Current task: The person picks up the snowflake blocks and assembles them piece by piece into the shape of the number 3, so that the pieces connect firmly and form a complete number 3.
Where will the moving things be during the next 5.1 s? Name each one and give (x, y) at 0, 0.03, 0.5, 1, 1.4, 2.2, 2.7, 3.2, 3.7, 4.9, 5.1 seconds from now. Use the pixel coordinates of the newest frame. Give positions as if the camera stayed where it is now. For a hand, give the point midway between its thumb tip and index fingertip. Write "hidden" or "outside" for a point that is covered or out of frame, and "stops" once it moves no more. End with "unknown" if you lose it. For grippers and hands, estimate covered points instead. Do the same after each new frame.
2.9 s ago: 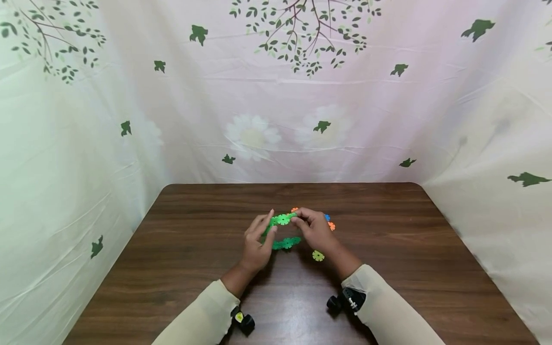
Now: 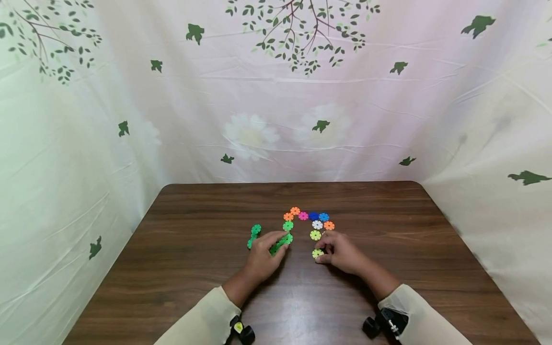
yellow snowflake block: (317, 254) (317, 254) (316, 250) (310, 245) (301, 246) stops
right hand: (320, 258) (320, 258) (319, 257) (314, 254) (306, 253) (305, 255) (306, 257) (305, 258) (304, 258) (303, 257) (308, 254)

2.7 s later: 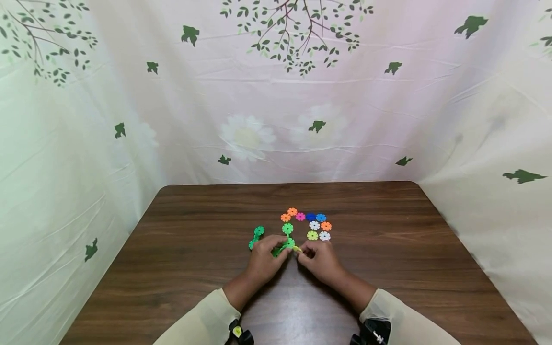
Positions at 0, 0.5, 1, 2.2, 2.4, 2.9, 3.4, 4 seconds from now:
right hand: (302, 258) (302, 259) (301, 259) (299, 257) (305, 254) (316, 240) stops

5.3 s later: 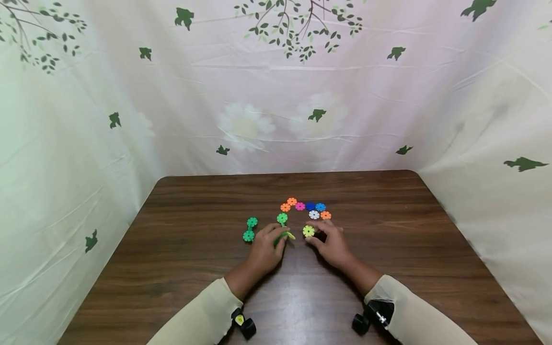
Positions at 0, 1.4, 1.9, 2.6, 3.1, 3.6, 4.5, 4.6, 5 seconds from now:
green snowflake block chain: (272, 240) (274, 241) (274, 241) (274, 242) (272, 241) (258, 244) stops
yellow snowflake block: (308, 231) (301, 243) (300, 243) stops
left hand: (292, 235) (294, 236) (296, 238) (295, 237) (293, 237) (298, 240) (304, 245) stops
right hand: (310, 233) (302, 248) (302, 248) (301, 247) (302, 244) (303, 244) (309, 235) (312, 232) (322, 226)

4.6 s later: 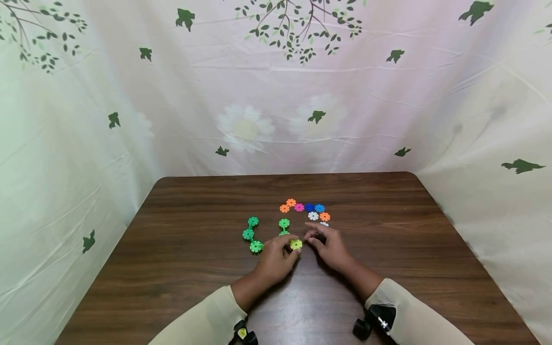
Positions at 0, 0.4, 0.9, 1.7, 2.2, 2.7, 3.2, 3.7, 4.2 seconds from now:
white snowflake block: (324, 224) (324, 224) (322, 226) (323, 226) (322, 227) (319, 229) (314, 234) (310, 240) (308, 243)
right hand: (311, 233) (321, 227) (326, 230) (329, 231) (328, 231) (325, 230) (320, 237) (315, 244) (314, 248)

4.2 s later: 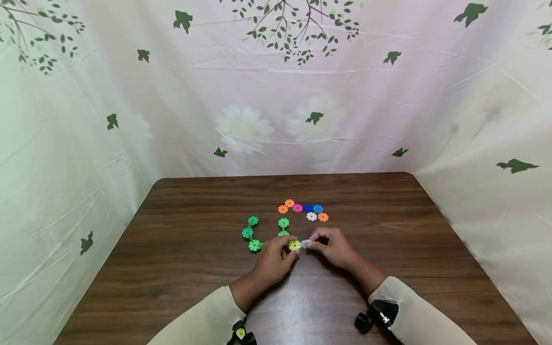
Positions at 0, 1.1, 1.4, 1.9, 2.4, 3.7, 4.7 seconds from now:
right hand: (312, 248) (309, 253) (307, 253) (306, 250) (309, 253) (318, 219) (315, 219)

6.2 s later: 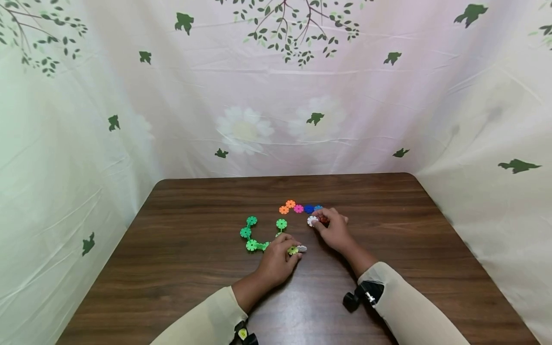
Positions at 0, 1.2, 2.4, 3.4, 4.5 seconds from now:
white snowflake block: (312, 220) (312, 236) (311, 246) stops
right hand: (317, 220) (315, 236) (314, 252) stops

